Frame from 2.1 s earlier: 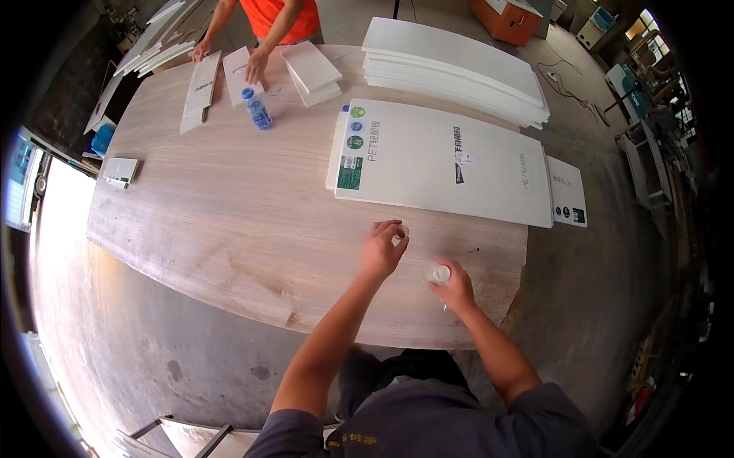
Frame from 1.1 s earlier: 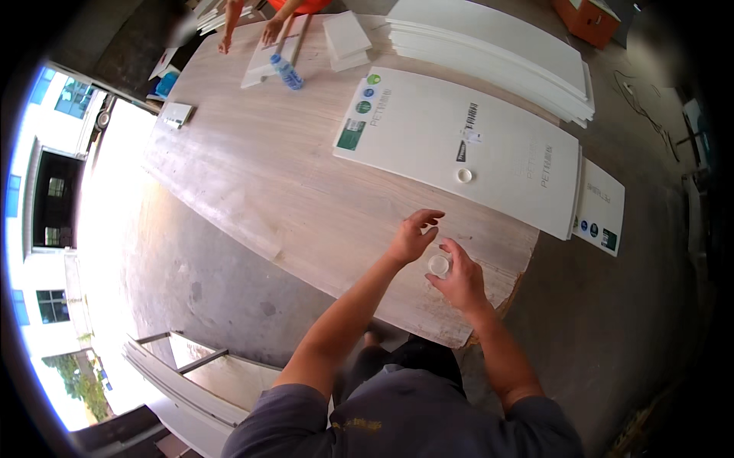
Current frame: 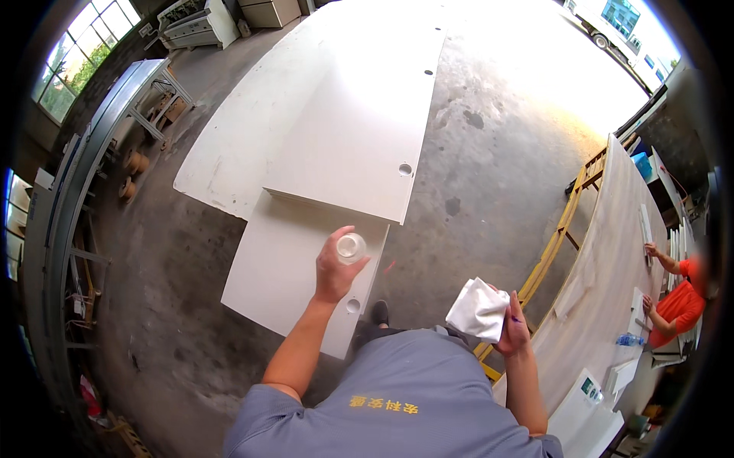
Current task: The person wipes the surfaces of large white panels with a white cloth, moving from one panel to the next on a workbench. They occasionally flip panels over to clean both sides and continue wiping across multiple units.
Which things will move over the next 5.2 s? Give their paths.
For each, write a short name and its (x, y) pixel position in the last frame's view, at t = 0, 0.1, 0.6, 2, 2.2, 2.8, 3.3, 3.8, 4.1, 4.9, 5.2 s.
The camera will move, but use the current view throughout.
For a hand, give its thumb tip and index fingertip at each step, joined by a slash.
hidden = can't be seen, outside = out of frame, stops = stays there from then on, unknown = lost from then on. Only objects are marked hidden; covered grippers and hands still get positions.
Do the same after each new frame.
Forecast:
clear wide-mouth plastic bottle: (350, 248) (326, 247) (313, 255) hidden hidden hidden (284, 256) (283, 263) stops
white cloth: (477, 309) (453, 282) (396, 201) (310, 269) (308, 262) (275, 258) (274, 210) (325, 92) (270, 193) (275, 189) (346, 60)
left hand: (368, 258)/(352, 230) (347, 256)/(327, 232) (326, 275)/(300, 272) (332, 253)/(311, 255) (329, 249)/(313, 249) (307, 254)/(290, 259) (304, 254)/(274, 264) (410, 268)/(406, 269) (411, 249)/(412, 251) stops
right hand: (513, 291)/(484, 289) (492, 267)/(462, 264) (416, 185)/(398, 191) (323, 259)/(296, 251) (311, 261)/(293, 255) (284, 258)/(265, 249) (271, 187)/(258, 203) (322, 108)/(319, 89) (290, 220)/(263, 199) (288, 211)/(262, 196) (337, 78)/(336, 63)

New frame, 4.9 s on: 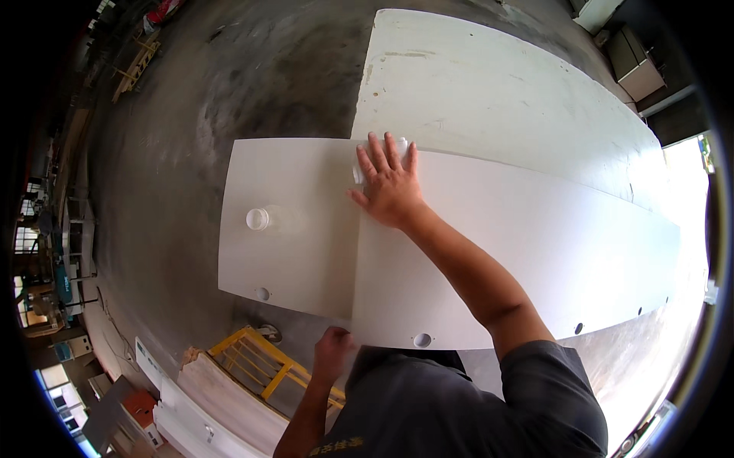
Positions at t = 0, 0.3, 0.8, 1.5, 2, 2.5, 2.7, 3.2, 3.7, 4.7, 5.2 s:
white cloth: (378, 160) (593, 195) (354, 320) (362, 325) (541, 310) (541, 285) (530, 291) (617, 306) (620, 238) (645, 206) (631, 200)
left hand: (349, 336)/(348, 335) (349, 338)/(350, 337) (329, 337)/(336, 330) (296, 341)/(308, 334) (300, 327)/(311, 320) (401, 280)/(400, 254) (398, 246)/(394, 219) (393, 256)/(390, 227) (392, 268)/(383, 239) (529, 228)/(521, 200) (529, 228)/(523, 202)
right hand: (352, 190)/(364, 146) (568, 187)/(588, 180) (352, 338)/(346, 292) (358, 343)/(366, 300) (503, 309)/(536, 292) (501, 298)/(531, 275) (519, 308)/(541, 278) (600, 305)/(617, 295) (581, 240)/(596, 222) (637, 209)/(646, 199) (628, 207)/(636, 192)

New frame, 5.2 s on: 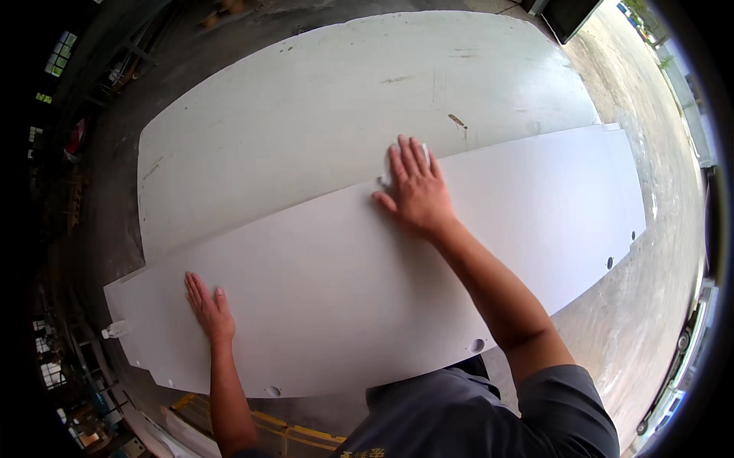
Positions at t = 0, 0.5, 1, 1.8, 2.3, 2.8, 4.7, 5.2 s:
white cloth: (403, 164) (447, 151) (565, 126) (602, 158) (611, 242) (605, 246) (616, 242) (580, 256)
left hand: (217, 289)/(192, 273) (335, 236)/(305, 207) (349, 230)/(322, 201) (330, 217)/(308, 189) unknown
right hand: (396, 181)/(419, 140) (431, 178)/(443, 136) (558, 128)/(571, 112) (589, 165)/(604, 152) (602, 241)/(620, 231) (593, 257)/(608, 232) (598, 243)/(615, 231) (567, 271)/(582, 241)

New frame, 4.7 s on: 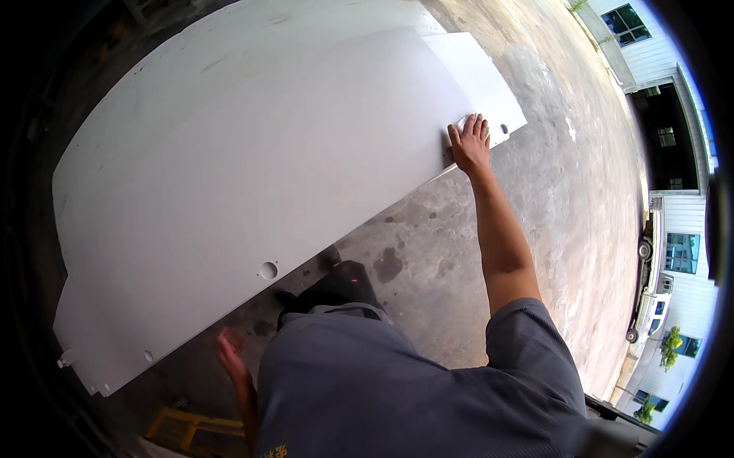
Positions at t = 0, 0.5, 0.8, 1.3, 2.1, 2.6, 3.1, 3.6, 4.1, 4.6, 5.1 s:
white cloth: (464, 126) (407, 149) (215, 275) (127, 369) (150, 362) (159, 366) (302, 262) (307, 267) (335, 351) (273, 288) (382, 192)
long white panel with hinge holes and printed back: (304, 172) (304, 172) (304, 172) (117, 319) (143, 272) (162, 260) (214, 213) (223, 228) (225, 304) (155, 198) (209, 217)
left hand: (220, 340)/(224, 328) (238, 352)/(246, 342) (231, 362)/(237, 351) (109, 381)/(106, 385) (176, 392)/(173, 379) (180, 397)/(164, 390) (172, 350)/(161, 329) (202, 379)/(191, 362) (191, 419)/(183, 403) unknown
right hand: (437, 134)/(462, 116) (398, 170)/(403, 133) (236, 298)/(202, 265) (146, 381)/(122, 368) (173, 371)/(142, 363) (176, 373)/(151, 365) (299, 238)/(289, 254) (295, 252)/(290, 251) (334, 326)/(323, 322) (277, 275)/(258, 252) (389, 190)/(388, 171)

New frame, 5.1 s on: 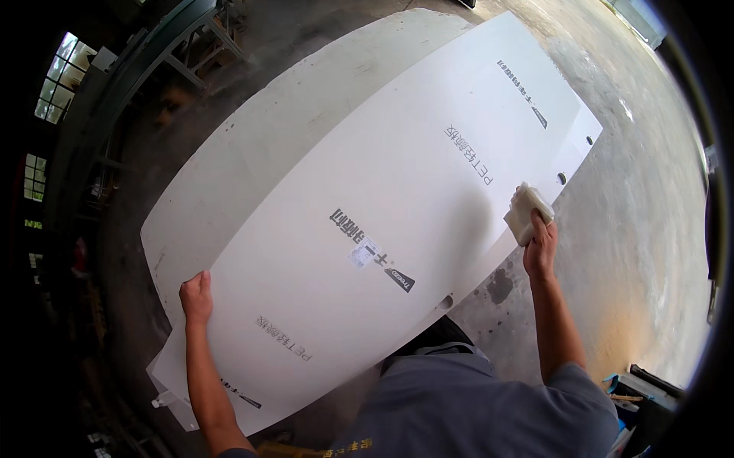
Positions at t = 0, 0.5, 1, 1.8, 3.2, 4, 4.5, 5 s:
white cloth: (526, 213) (472, 231) (508, 163) (378, 126) (496, 47) (565, 91) (557, 132) (569, 97)
long white panel with hinge holes and printed back: (367, 252) (369, 251) (367, 249) (356, 288) (386, 257) (358, 276) (342, 283) (342, 275)
left hand: (204, 267)/(203, 278) (255, 234)/(252, 230) (255, 231)/(253, 229) (257, 240)/(255, 241) (309, 194)/(301, 191) (301, 193)/(293, 190) (293, 194)/(285, 193) (304, 185)/(297, 181)
right hand: (534, 211)/(527, 195) (461, 251)/(475, 213) (464, 192)/(474, 160) (379, 148)/(375, 115) (485, 45)/(502, 38) (531, 102)/(545, 89) (545, 130)/(565, 118) (542, 106)/(553, 90)

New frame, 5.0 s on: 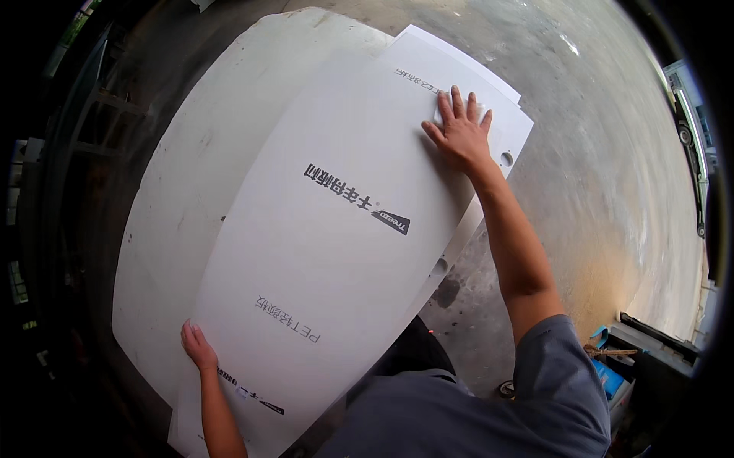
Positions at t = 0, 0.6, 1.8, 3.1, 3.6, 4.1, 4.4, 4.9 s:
white cloth: (456, 111) (372, 317) (289, 421) (220, 325) (183, 436) (206, 449) outside outside
long white panel with hinge holes and printed back: (250, 392) (252, 393) (254, 391) (212, 456) outside outside outside outside
left hand: (194, 329)/(189, 322) (193, 327)/(188, 321) outside outside outside outside outside outside
right hand: (410, 145)/(427, 107) (370, 335)/(365, 288) (307, 435)/(278, 419) (217, 330)/(204, 309) (204, 446)/(186, 437) (214, 454)/(198, 446) outside/(209, 452) outside/(214, 457)

